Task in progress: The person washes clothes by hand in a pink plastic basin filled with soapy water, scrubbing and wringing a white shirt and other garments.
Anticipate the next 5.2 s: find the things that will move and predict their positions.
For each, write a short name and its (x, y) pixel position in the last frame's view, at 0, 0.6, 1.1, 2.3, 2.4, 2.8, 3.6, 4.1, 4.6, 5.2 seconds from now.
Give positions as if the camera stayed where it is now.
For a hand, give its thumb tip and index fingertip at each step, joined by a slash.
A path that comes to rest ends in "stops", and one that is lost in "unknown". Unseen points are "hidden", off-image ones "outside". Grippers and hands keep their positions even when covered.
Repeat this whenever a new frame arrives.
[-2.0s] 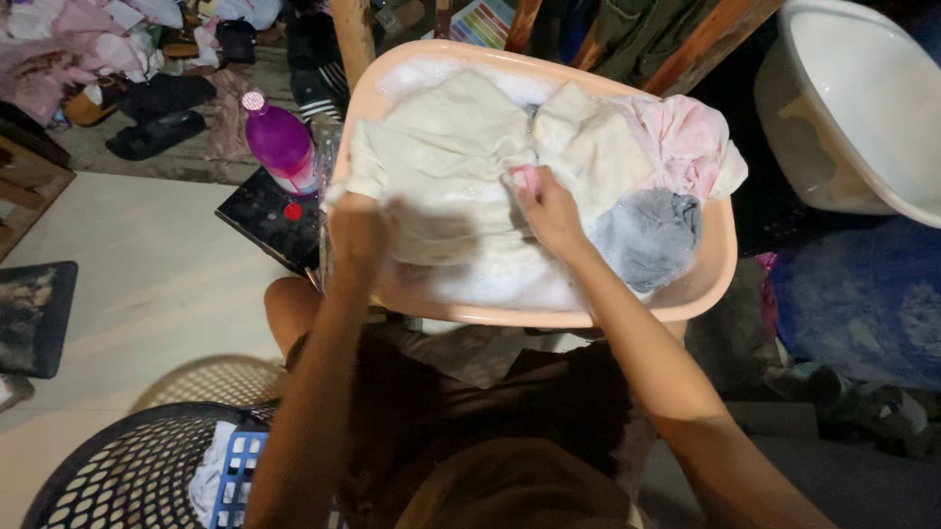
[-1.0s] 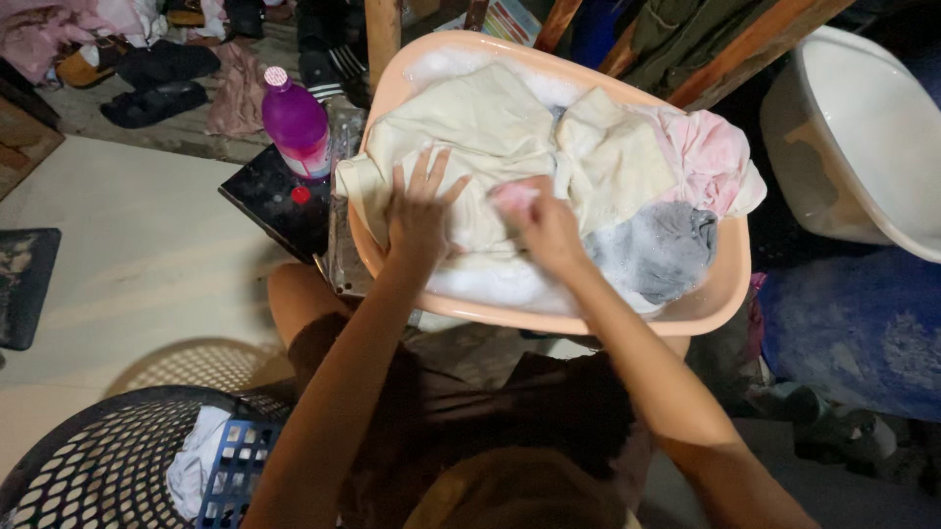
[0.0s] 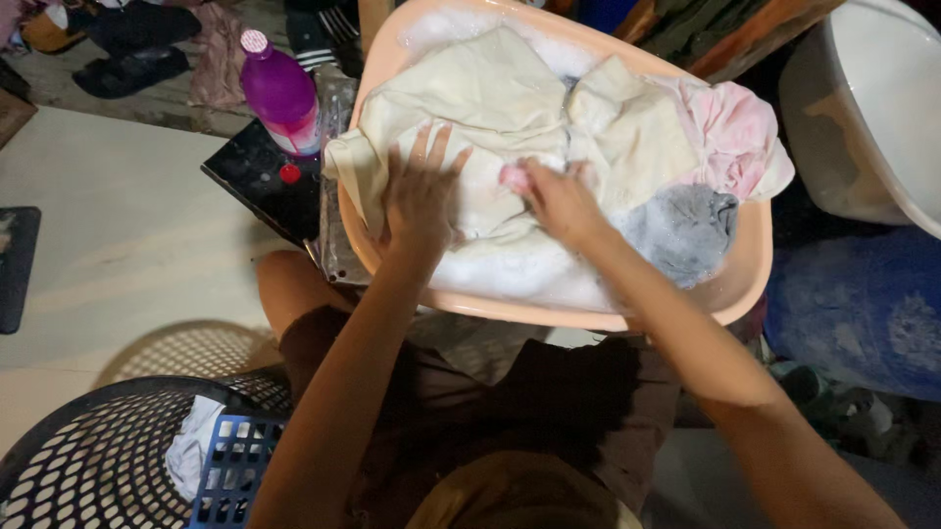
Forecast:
cream-white shirt: (463, 140) (469, 129) (465, 137) (463, 136) (463, 134) (467, 135) (461, 138) (471, 139) (472, 150) (522, 145)
small pink scrub brush: (516, 178) (484, 204) (515, 183) (517, 168) (499, 168) (504, 161) (481, 190) (479, 212) (536, 231) (661, 113)
left hand: (465, 242)/(465, 148) (459, 224)/(453, 135) (463, 220)/(448, 148) (460, 229)/(452, 150) (463, 229)/(453, 150) (464, 211)/(463, 145) (463, 241)/(450, 135) (466, 239)/(460, 147) (456, 281)/(469, 209) (520, 144)/(526, 113)
right hand: (512, 185)/(512, 170) (494, 206)/(491, 189) (523, 189)/(520, 174) (517, 174)/(527, 163) (493, 179)/(501, 171) (499, 181)/(501, 165) (488, 203)/(481, 194) (498, 220)/(478, 203) (551, 280)/(545, 235) (637, 147)/(658, 102)

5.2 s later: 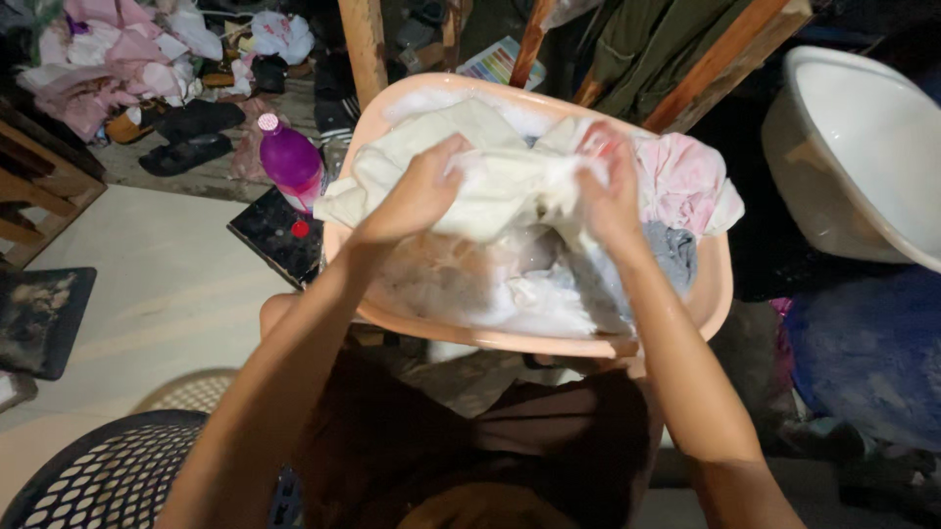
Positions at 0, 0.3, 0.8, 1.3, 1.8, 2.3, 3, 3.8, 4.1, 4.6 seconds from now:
cream-white shirt: (478, 179) (525, 166) (490, 155) (537, 138) (500, 166) (527, 177) (537, 190) (445, 219) (440, 191) (483, 218)
small pink scrub brush: (597, 144) (636, 84) (569, 105) (593, 98) (620, 91) (638, 106) (633, 102) (546, 203) (510, 245) (673, 191)
left hand: (471, 177)/(476, 152) (481, 198)/(487, 173) (509, 118)/(515, 128) (496, 72)/(537, 94) (467, 117)/(525, 132) (506, 158)/(529, 143) (526, 199)/(545, 167) (444, 194)/(455, 182) (459, 164)/(470, 149) (453, 169)/(456, 154)
right hand: (583, 174)/(593, 135) (615, 124)/(630, 100) (519, 172)/(556, 121) (644, 127)/(611, 77) (561, 158)/(606, 98) (626, 106)/(621, 105) (641, 148)/(618, 102) (541, 199)/(533, 197) (481, 253)/(483, 248) (630, 190)/(671, 177)

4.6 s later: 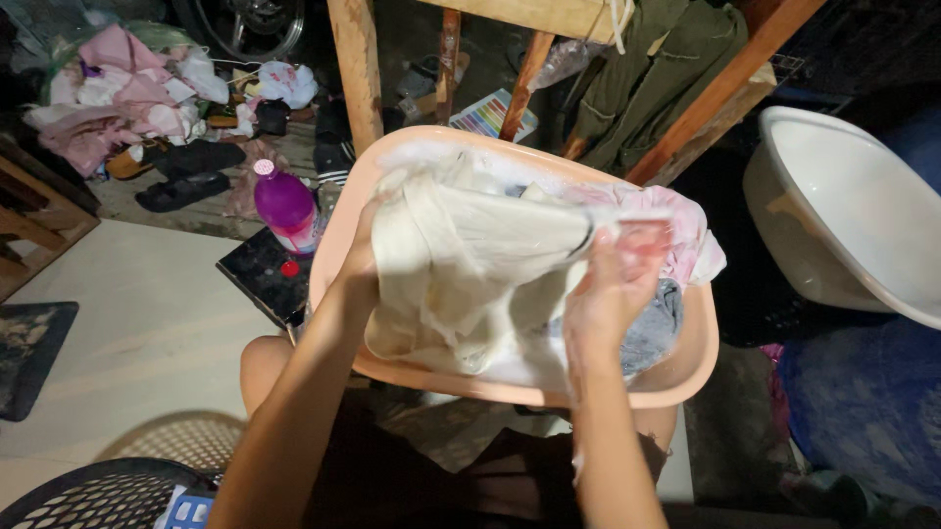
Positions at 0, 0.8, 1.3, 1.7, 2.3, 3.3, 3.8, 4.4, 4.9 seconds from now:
cream-white shirt: (463, 264) (456, 261) (429, 253) (429, 252) (432, 255) (435, 258) (431, 247) stops
small pink scrub brush: (641, 242) (596, 243) (530, 242) (523, 243) (486, 220) (427, 231) (413, 247) (456, 218) (449, 236)
left hand: (436, 218)/(440, 203) (417, 229)/(420, 216) (383, 251)/(381, 237) (389, 256)/(381, 239) (391, 262)/(381, 245) (393, 269)/(381, 243) (395, 265)/(369, 232) stops
right hand: (601, 241)/(639, 230) (576, 247)/(592, 225) (502, 246)/(517, 240) (503, 259)/(518, 246) (488, 227)/(486, 216) (428, 239)/(426, 230) (424, 246)/(418, 244) (455, 223)/(456, 215) (440, 240)/(435, 233)

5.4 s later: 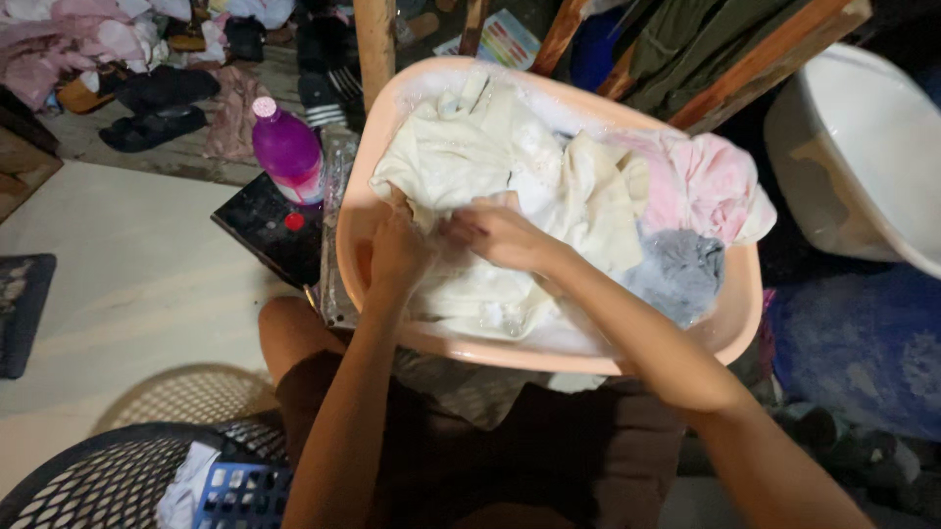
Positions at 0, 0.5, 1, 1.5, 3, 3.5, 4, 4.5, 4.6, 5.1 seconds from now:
small pink scrub brush: (462, 225) (501, 202) (504, 187) (493, 184) (458, 212) (481, 189) (525, 328) (501, 219) (463, 181) (445, 196)
right hand: (466, 236)/(455, 230) (490, 207)/(481, 200) (504, 189)/(502, 196) (490, 188)/(486, 186) (471, 220)/(452, 204) (470, 187)/(468, 188) (533, 345)/(517, 338) (499, 244)/(491, 230) (471, 202)/(464, 192) (451, 190)/(439, 191)

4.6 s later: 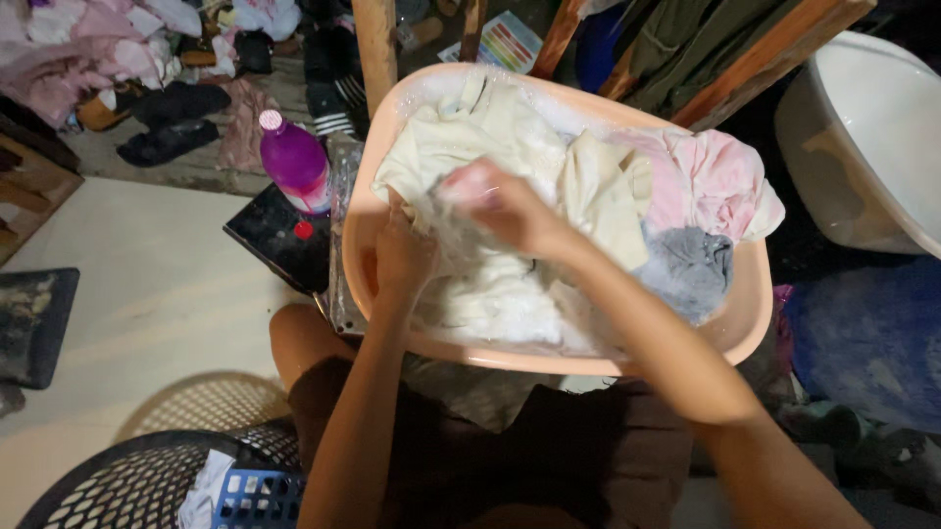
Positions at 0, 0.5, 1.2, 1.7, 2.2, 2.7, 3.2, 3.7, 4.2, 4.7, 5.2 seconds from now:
small pink scrub brush: (468, 185) (450, 199) (493, 183) (452, 224) (470, 186) (495, 159) (473, 172) (439, 204) (478, 175) (503, 159) (538, 169)
left hand: (423, 238)/(389, 190) (427, 230)/(395, 189) (428, 224)/(393, 189) (431, 218)/(391, 189) (424, 227)/(412, 214) stops
right hand: (476, 206)/(469, 196) (456, 194)/(444, 195) (494, 192)/(481, 181) (457, 214)/(447, 226) (482, 205)/(455, 191) (489, 161)/(488, 159) (472, 179)/(462, 175) (451, 216)/(438, 207) (480, 189)/(471, 178) (501, 166)/(504, 160) (435, 222)/(433, 196)

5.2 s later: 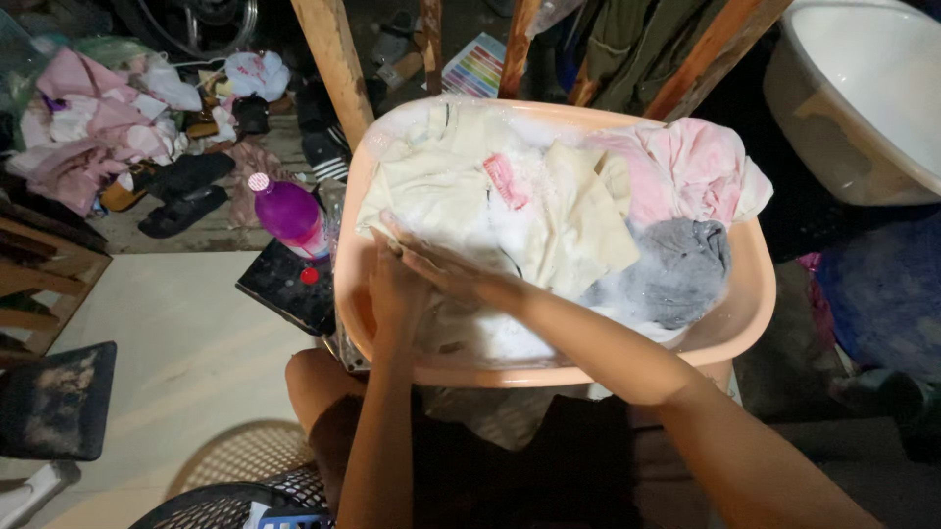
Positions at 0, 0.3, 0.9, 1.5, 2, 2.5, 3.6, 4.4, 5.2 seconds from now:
cream-white shirt: (453, 228) (452, 222) (443, 229) (437, 235) (445, 221) (435, 229) (440, 237) (436, 245) (436, 244)
small pink scrub brush: (506, 181) (506, 181) (508, 175) (517, 298) (509, 263) (520, 335) (448, 185) (442, 195) (430, 191)
left hand: (412, 256)/(397, 240) (412, 257)/(396, 240) (403, 261)/(387, 248) (362, 244)/(337, 227) (382, 235)/(353, 223) (369, 243)/(322, 234) (363, 267)/(371, 290) (372, 293)/(361, 302) (372, 294)/(355, 299)
right hand: (416, 245)/(412, 221) (413, 236)/(416, 201) (509, 195)/(521, 158) (516, 303)/(508, 301) (474, 297)/(461, 287) (501, 321)/(489, 309) (451, 189)/(445, 180) (447, 207)/(434, 201) (429, 197)/(419, 188)

